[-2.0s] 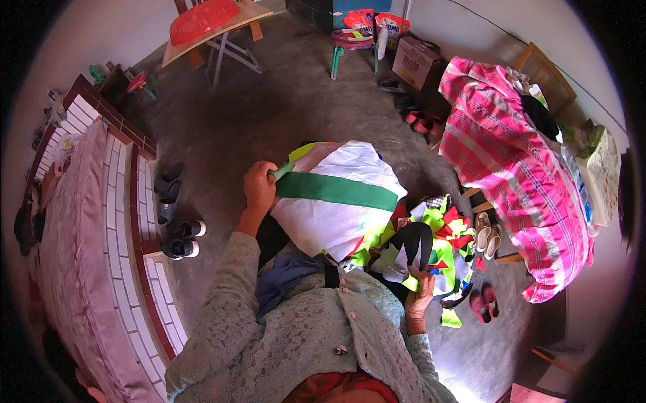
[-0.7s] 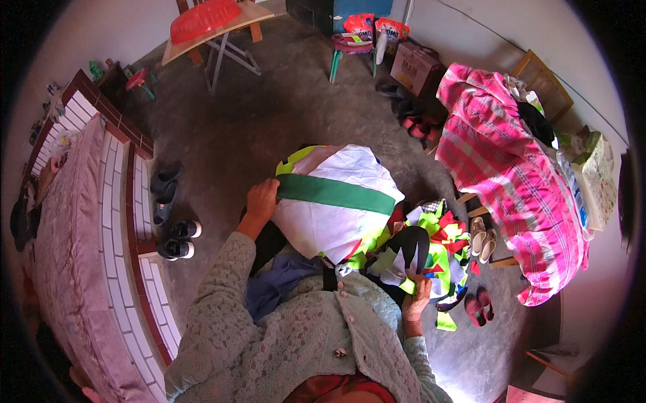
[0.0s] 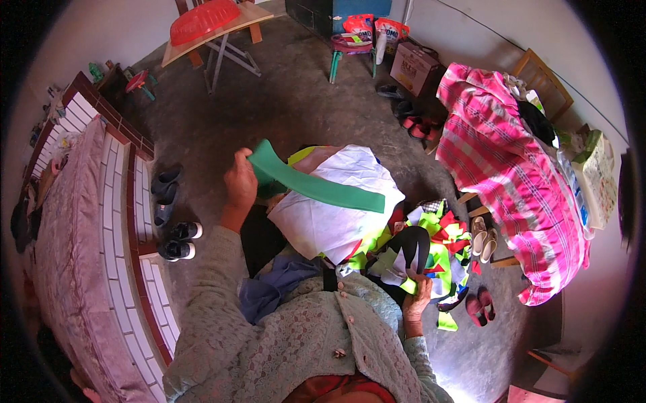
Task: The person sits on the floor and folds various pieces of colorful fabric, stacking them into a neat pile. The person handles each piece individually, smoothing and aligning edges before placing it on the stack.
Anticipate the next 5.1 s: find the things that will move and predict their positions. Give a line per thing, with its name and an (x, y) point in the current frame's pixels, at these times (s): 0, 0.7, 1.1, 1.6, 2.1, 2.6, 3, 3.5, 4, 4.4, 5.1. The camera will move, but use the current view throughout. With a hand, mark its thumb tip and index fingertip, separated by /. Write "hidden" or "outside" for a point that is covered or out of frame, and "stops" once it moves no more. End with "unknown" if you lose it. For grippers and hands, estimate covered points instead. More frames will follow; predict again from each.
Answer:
dark green fabric strip: (311, 186) (295, 95) (321, 108) (324, 166) (332, 163) (330, 164) (328, 165) (337, 162) (321, 164) stops
left hand: (246, 164)/(248, 153) (272, 61)/(287, 46) (272, 110)/(275, 100) (263, 185)/(262, 175) (298, 182)/(293, 173) (297, 173)/(291, 162) (291, 164)/(288, 159) (318, 166)/(316, 156) (394, 284)/(405, 269) (401, 277)/(402, 271) (395, 284)/(403, 273)

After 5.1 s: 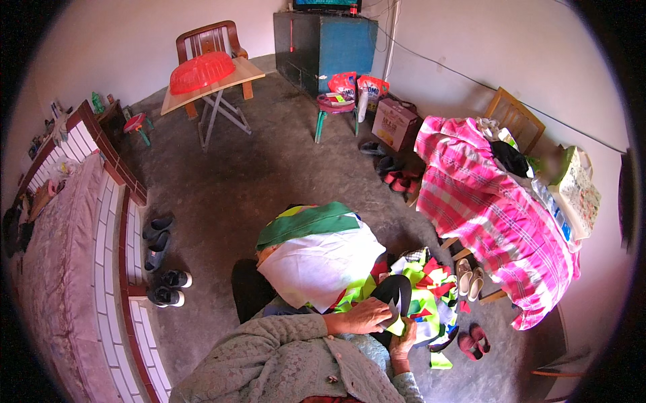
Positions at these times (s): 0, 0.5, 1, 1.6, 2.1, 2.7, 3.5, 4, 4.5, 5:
white fabric piece: (389, 317) (387, 320) (388, 321) (386, 321) (388, 320) (386, 320) (394, 316) (386, 317) (376, 267) (327, 204)
left hand: (381, 329)/(388, 318) (379, 331)/(381, 322) (390, 327)/(381, 319) (390, 323)/(383, 317) (385, 319)/(381, 316) (385, 330)/(377, 321) (390, 332)/(389, 330) (381, 315)/(383, 313) (357, 270)/(381, 259) (302, 217)/(317, 197)

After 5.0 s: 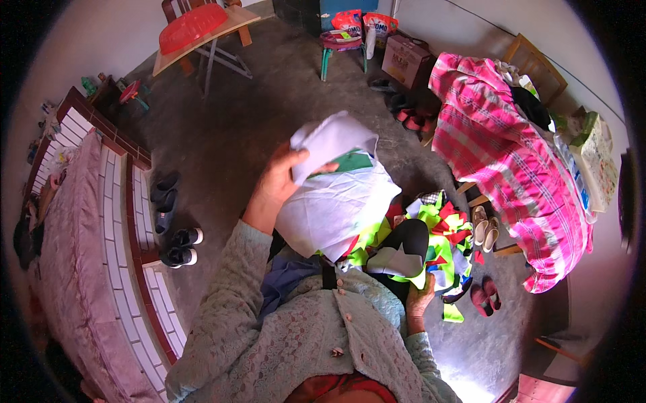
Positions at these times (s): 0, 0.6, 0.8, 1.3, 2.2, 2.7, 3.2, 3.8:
white fabric piece: (335, 141) (322, 182) (326, 182) (330, 189) (323, 179) stops
pale gray fabric piece: (396, 262) (397, 262) (397, 261) (394, 261) (410, 266) (404, 265) (401, 267) (399, 267)
left hand: (307, 156)/(323, 133) (285, 197)/(281, 192) (281, 200)/(273, 191) (276, 200)/(273, 192) (398, 275)/(403, 259) (393, 272)/(394, 256) (388, 275)/(389, 259) (383, 274)/(383, 261)

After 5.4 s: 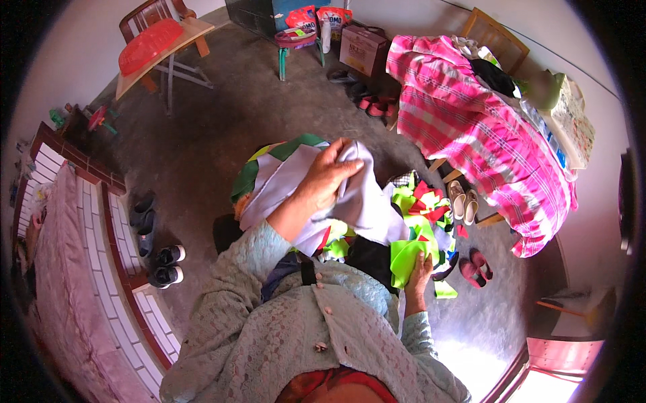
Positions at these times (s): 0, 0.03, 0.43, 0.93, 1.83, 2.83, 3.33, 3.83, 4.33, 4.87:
pale gray fabric piece: (363, 196) (362, 189) (314, 138) (284, 194) (268, 189) stops
neon yellow fabric piece: (406, 258) (404, 258) (389, 258) (390, 258) (342, 178) (319, 207) (320, 205) (326, 203) (298, 204) (310, 210)
left hand: (363, 163)/(360, 147) (364, 157)/(361, 140) (302, 112)/(295, 91) (229, 208)/(220, 192) (294, 208)/(282, 186) (292, 209)/(283, 186) (320, 245)/(306, 235) (318, 245)/(310, 237) (268, 215)/(246, 186) (289, 234)/(280, 208)
right hand: (422, 252)/(417, 250) (420, 251)/(415, 249) (407, 252)/(407, 249) (407, 251)/(406, 247) (375, 153)/(368, 146) (340, 188)/(338, 185) (344, 188)/(345, 189) stops

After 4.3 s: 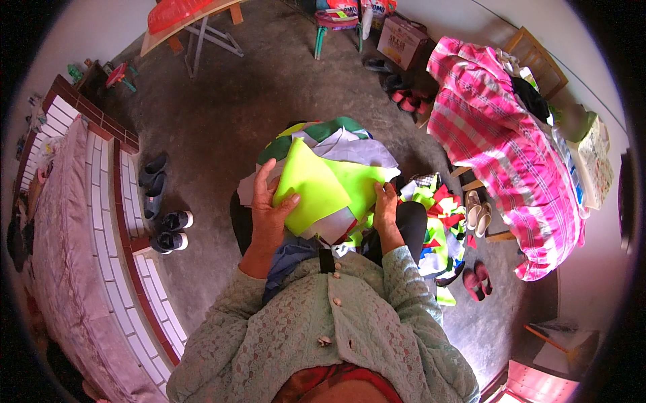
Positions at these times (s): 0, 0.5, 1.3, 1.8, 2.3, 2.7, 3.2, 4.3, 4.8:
neon yellow fabric piece: (328, 189) (336, 196) (345, 197) stops
left hand: (299, 198)/(279, 163) (311, 219)/(306, 191) (344, 198)/(340, 174) stops
right hand: (376, 183)/(373, 183) (376, 184)/(374, 184) (371, 187)/(381, 178) (524, 193)/(487, 151) outside unknown

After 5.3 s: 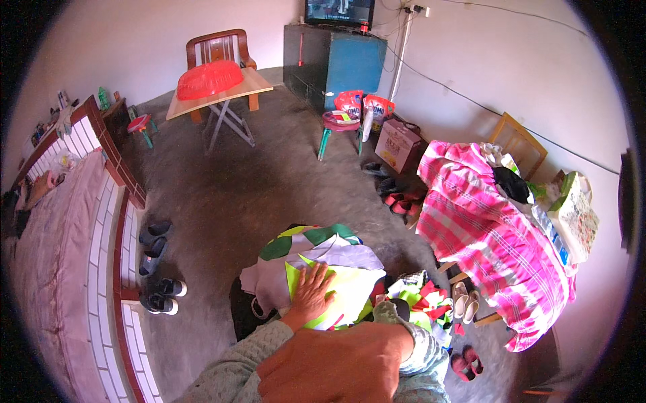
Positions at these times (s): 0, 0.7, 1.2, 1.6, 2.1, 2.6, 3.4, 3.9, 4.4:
bunch of green and neon fabric scraps: hidden (412, 326) (412, 326) (412, 326) (412, 326) (415, 317) (424, 295) (407, 292) (411, 289)
left hand: (335, 294)/(333, 273) (327, 290)/(329, 270) (324, 289)/(327, 269) (320, 289)/(323, 269) (313, 293)/(312, 271) (319, 294)/(315, 272) (320, 296)/(319, 273) (312, 305)/(311, 282) (319, 303)/(316, 279)
right hand: outside (367, 329)/(363, 318) (393, 374)/(393, 372) (378, 366)/(376, 364) (384, 348)/(385, 349) (390, 333)/(391, 340) (400, 319)/(402, 318) (398, 312)/(406, 295) (398, 308)/(401, 302)

